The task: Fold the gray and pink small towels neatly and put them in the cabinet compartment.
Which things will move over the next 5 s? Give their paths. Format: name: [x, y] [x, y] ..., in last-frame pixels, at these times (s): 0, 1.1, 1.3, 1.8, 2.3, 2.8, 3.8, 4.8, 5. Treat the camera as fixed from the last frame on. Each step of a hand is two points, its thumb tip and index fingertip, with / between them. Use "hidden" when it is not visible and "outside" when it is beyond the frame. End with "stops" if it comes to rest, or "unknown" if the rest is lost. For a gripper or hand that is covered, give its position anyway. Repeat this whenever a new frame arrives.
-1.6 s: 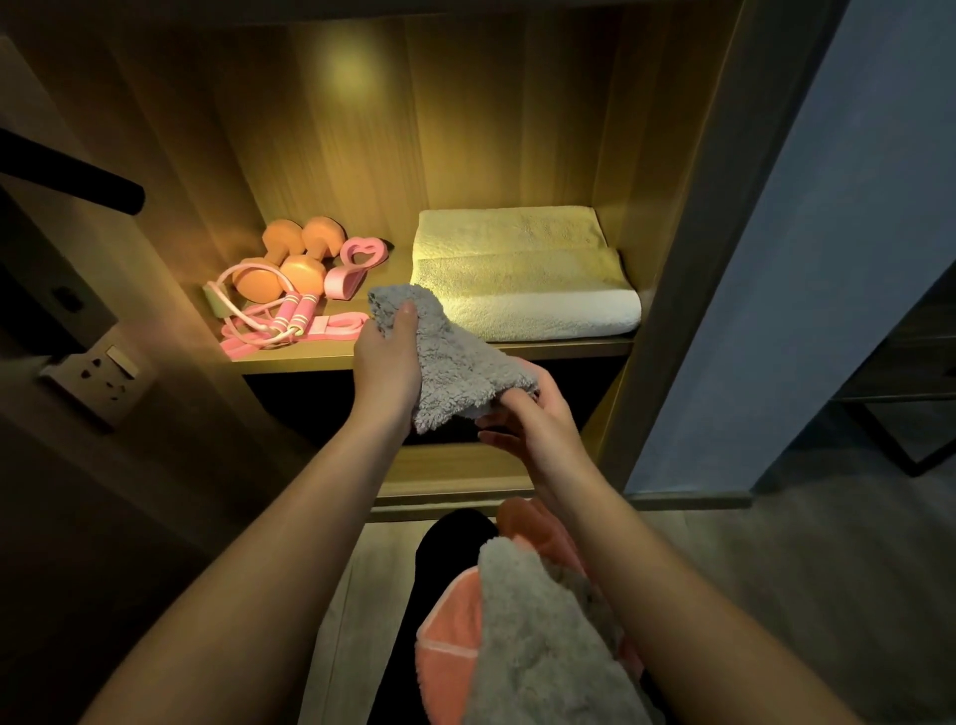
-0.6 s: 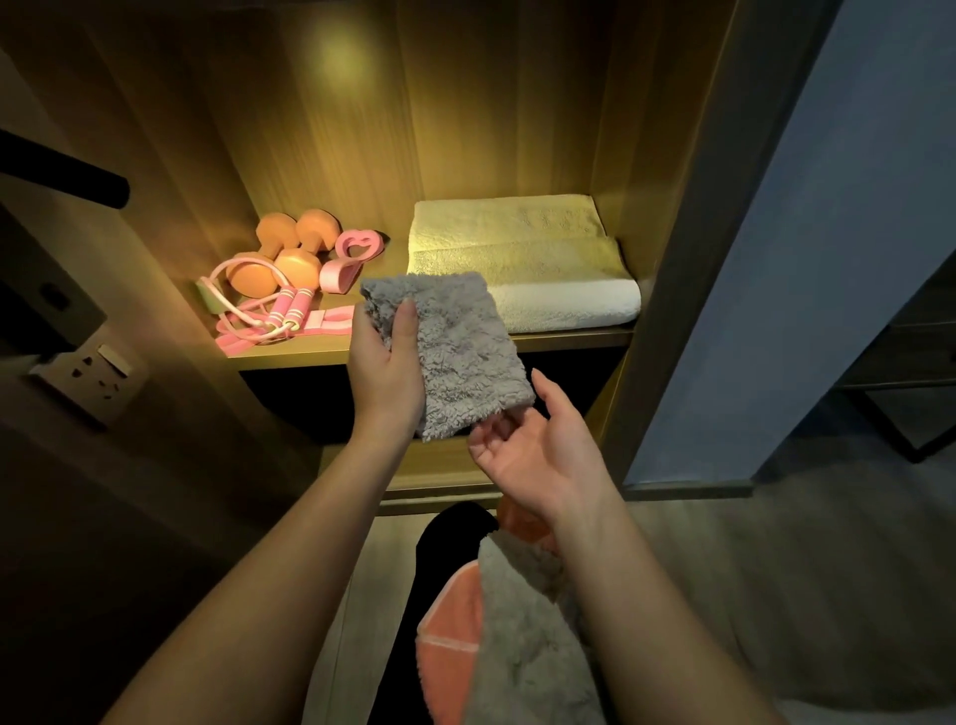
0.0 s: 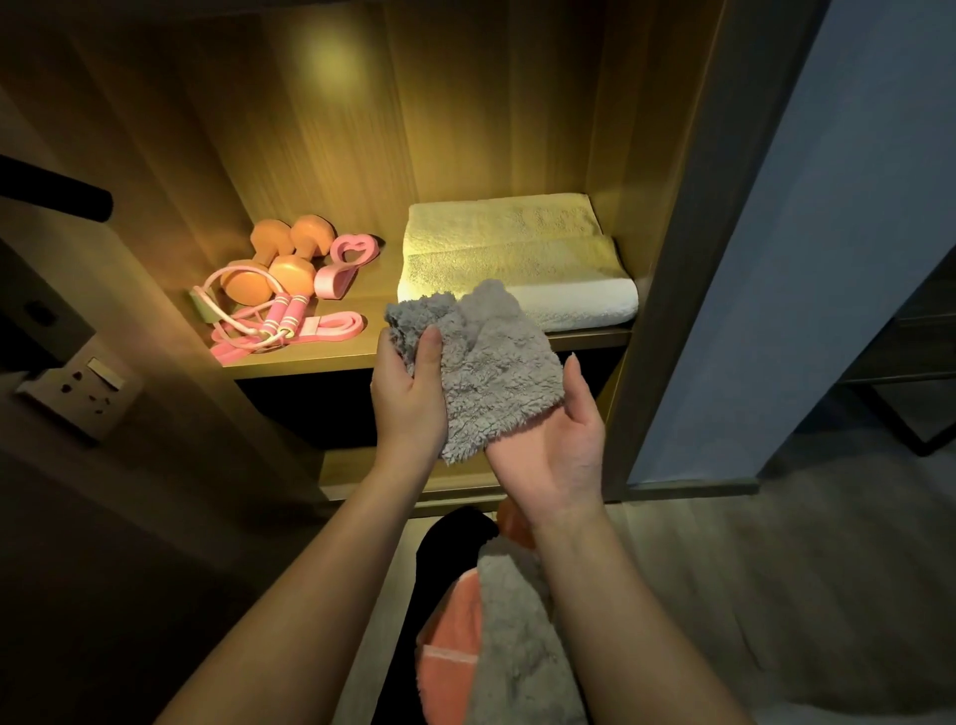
small gray textured towel: [481, 366] [431, 376] [410, 372] [462, 386] [481, 406] [479, 419] [453, 356] [449, 201] [447, 202]
left hand: [430, 327]/[426, 312] [370, 338]/[376, 334] [357, 308]/[365, 302] [415, 339]/[413, 375] [427, 364]/[447, 400] [440, 374]/[452, 379] [416, 312]/[425, 334] [417, 211]/[413, 199] [412, 203]/[404, 189]
right hand: [545, 356]/[492, 340] [565, 383]/[493, 387] [540, 402]/[509, 401] [509, 352]/[495, 352] [543, 368]/[541, 400] [537, 369]/[536, 404] [487, 367]/[487, 358] [478, 206]/[491, 192] [473, 208]/[486, 201]

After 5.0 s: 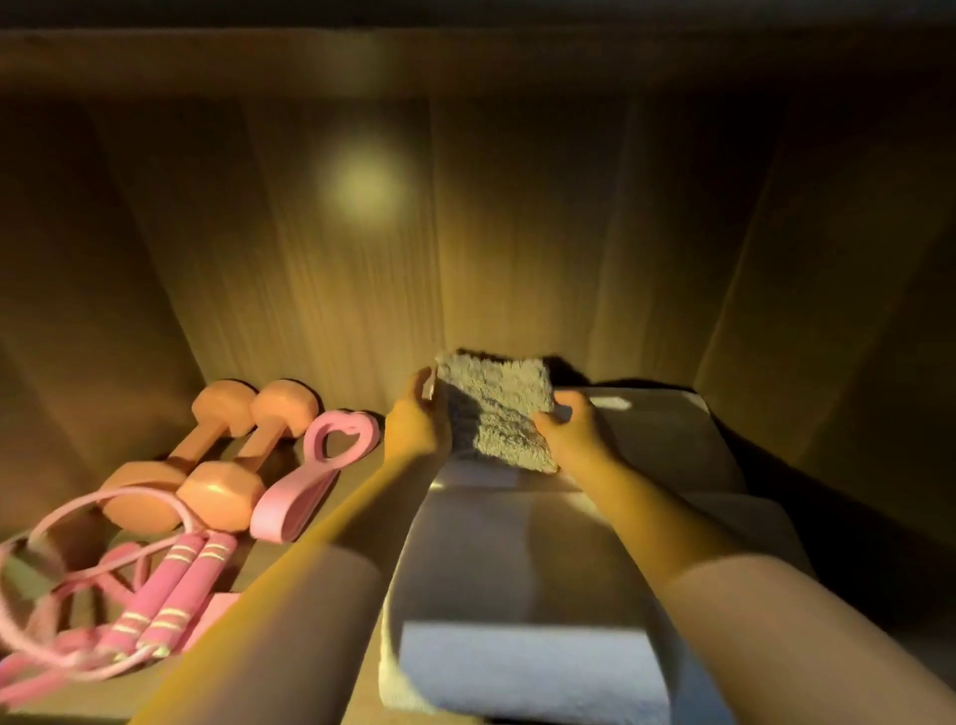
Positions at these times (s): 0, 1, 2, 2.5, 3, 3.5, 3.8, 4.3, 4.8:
left hand: [438, 394]/[429, 368] [452, 424]/[417, 383] outside unknown
right hand: [533, 408]/[551, 393] [543, 432]/[565, 389] outside unknown

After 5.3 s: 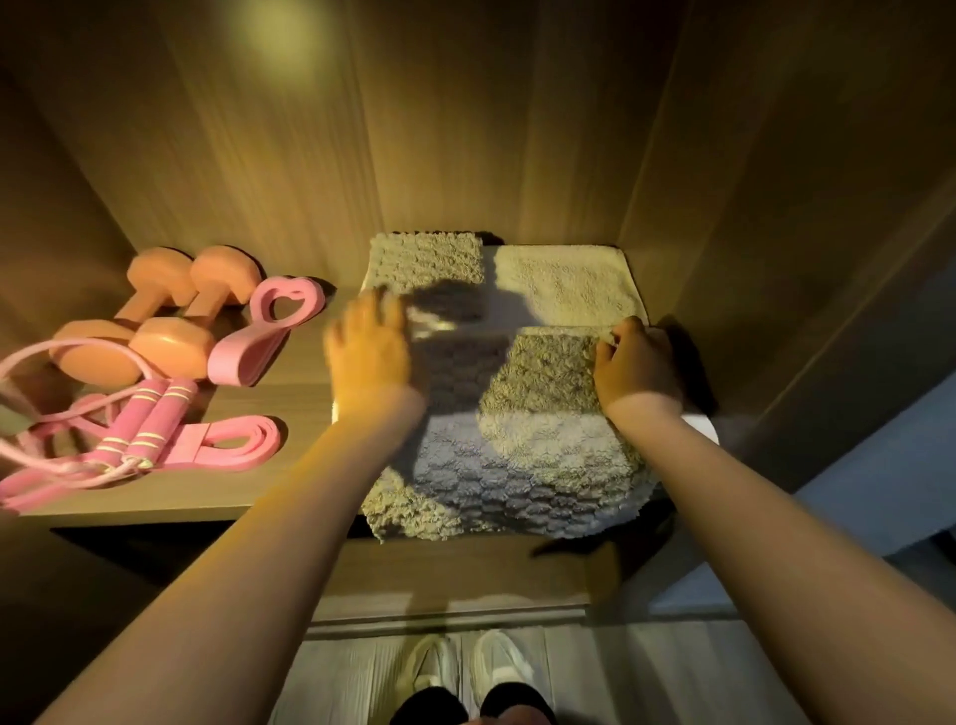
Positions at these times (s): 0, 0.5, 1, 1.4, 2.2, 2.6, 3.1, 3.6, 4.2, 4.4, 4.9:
small gray textured towel: [505, 433] [504, 435] [491, 436] [505, 437] [503, 431] [506, 463] [513, 508] [510, 423] [502, 406] stops
left hand: [413, 375]/[397, 299] [451, 391]/[430, 340] [446, 390]/[428, 341] [411, 388]/[387, 351] [395, 539]/[389, 531] [378, 596]/[373, 615] [302, 624]/[344, 597] [348, 358]/[347, 382] [385, 356]/[376, 358] [390, 356]/[375, 358] [396, 351]/[387, 351]
right hand: [608, 335]/[614, 345] [608, 331]/[617, 333] [496, 398]/[500, 356] [587, 387]/[615, 359] [600, 517]/[612, 515] [634, 579]/[633, 587] [729, 616]/[688, 583] [666, 364]/[664, 397] [609, 343]/[625, 360] [612, 354]/[614, 366] [596, 350]/[615, 358]

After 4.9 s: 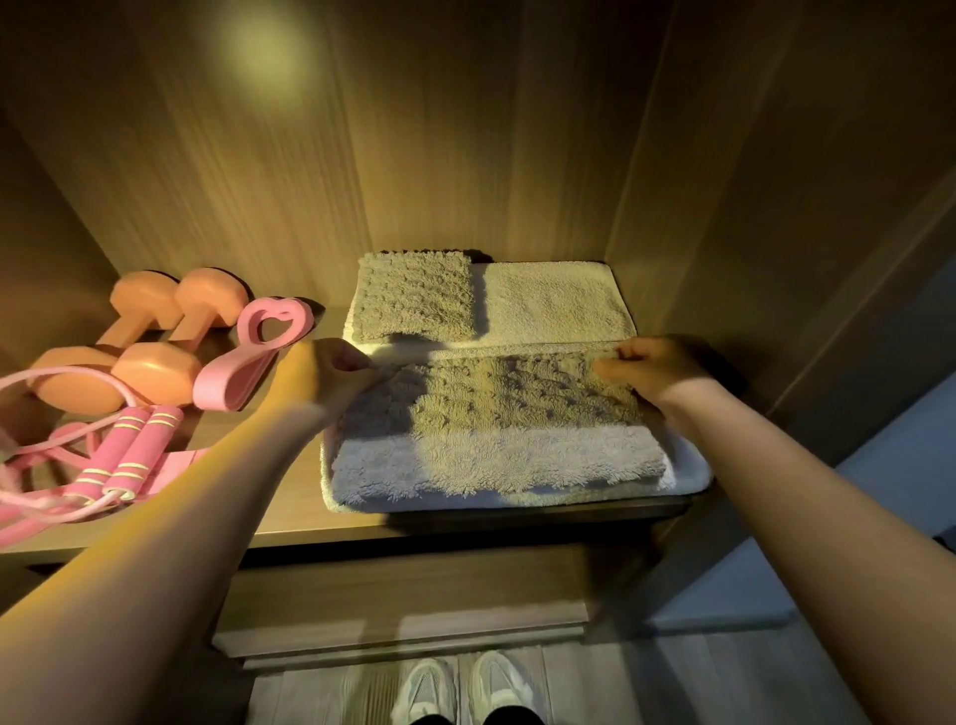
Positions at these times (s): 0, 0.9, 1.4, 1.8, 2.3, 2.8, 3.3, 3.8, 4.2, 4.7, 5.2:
small gray textured towel: [496, 423] [500, 501] outside outside [496, 453] [493, 401] [487, 406] [485, 406] [475, 410] [494, 407] [501, 410]
left hand: [385, 370]/[376, 371] [204, 433]/[173, 440] outside [115, 588]/[151, 588] [319, 388]/[320, 380] [363, 343]/[352, 351] [533, 400]/[510, 349] [458, 396]/[423, 346] [429, 392]/[406, 348] [400, 390]/[363, 344] [525, 402]/[497, 351]
right hand: [587, 365]/[606, 373] [747, 405]/[762, 414] outside [836, 546]/[811, 567] [646, 372]/[637, 379] [604, 350]/[608, 349] [606, 355]/[610, 351] [575, 326]/[594, 289] [490, 396]/[494, 355] [593, 390]/[617, 360] [610, 365]/[625, 393]

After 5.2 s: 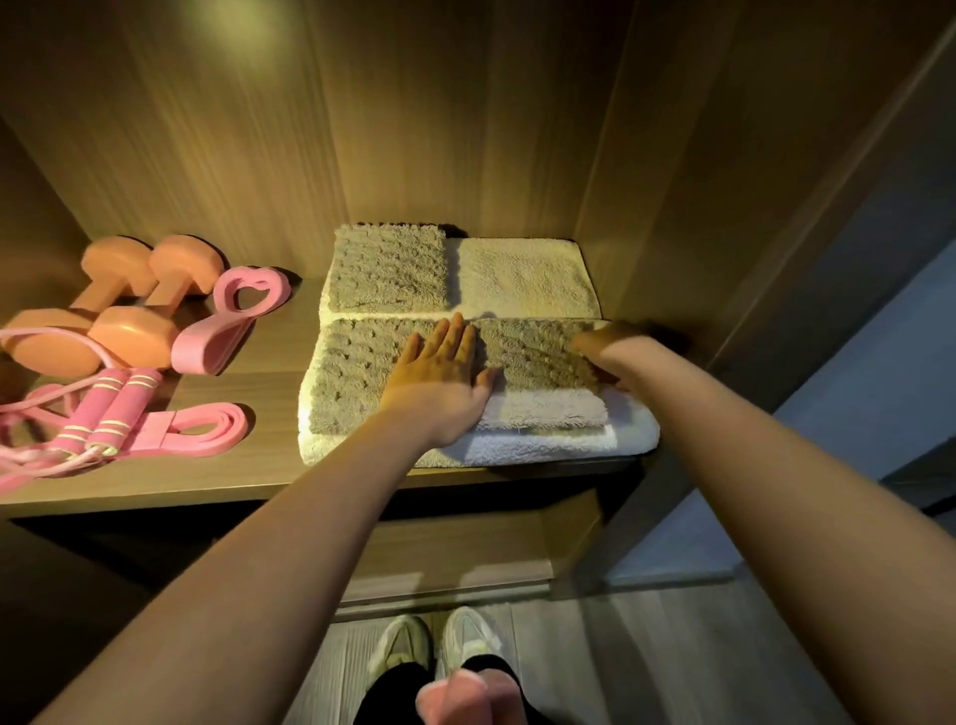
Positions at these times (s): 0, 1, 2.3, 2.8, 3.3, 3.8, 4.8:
small gray textured towel: [471, 375] [387, 362] [393, 344] [313, 671] outside outside outside
left hand: [493, 367]/[468, 321] [357, 333]/[363, 336] [351, 300]/[352, 285] [149, 621]/[223, 540] unknown
right hand: [572, 334]/[584, 360] [413, 317]/[400, 311] [434, 371]/[428, 335] [447, 682]/[445, 688] outside outside outside

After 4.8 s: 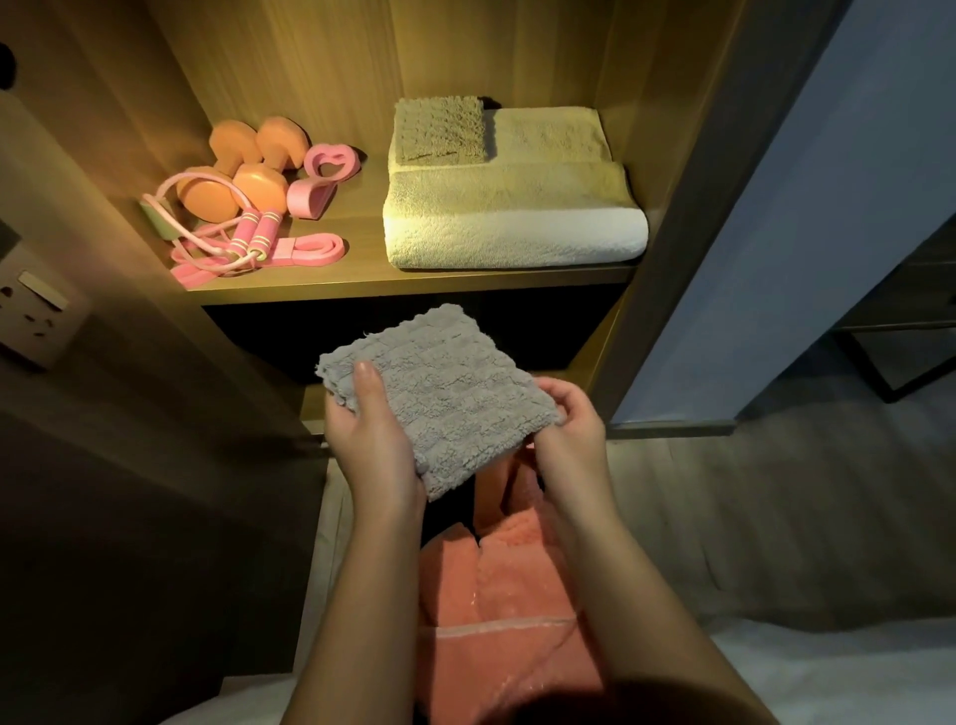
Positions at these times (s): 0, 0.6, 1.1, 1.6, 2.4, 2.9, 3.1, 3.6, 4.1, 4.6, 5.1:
small gray textured towel: [441, 396] [411, 398] [426, 401] [458, 397] [458, 377] [503, 379] [515, 365] [494, 303] [463, 181] [441, 103] [443, 119]
left hand: [363, 362]/[341, 362] [346, 362]/[324, 343] [374, 369]/[346, 344] [405, 357]/[391, 335] [389, 335]/[384, 332] [451, 306]/[457, 308] [467, 337]/[475, 355] [447, 285]/[440, 294] [415, 157]/[422, 157] [398, 98]/[400, 93] [407, 108]/[391, 100]
right hand: [512, 400]/[518, 388] [514, 415]/[492, 430] [519, 410]/[476, 415] [515, 384]/[464, 376] [557, 385]/[511, 379] [546, 362]/[524, 358] [557, 342]/[543, 334] [540, 262]/[539, 297] [491, 175]/[489, 180] [471, 95]/[486, 92] [476, 107]/[489, 86]

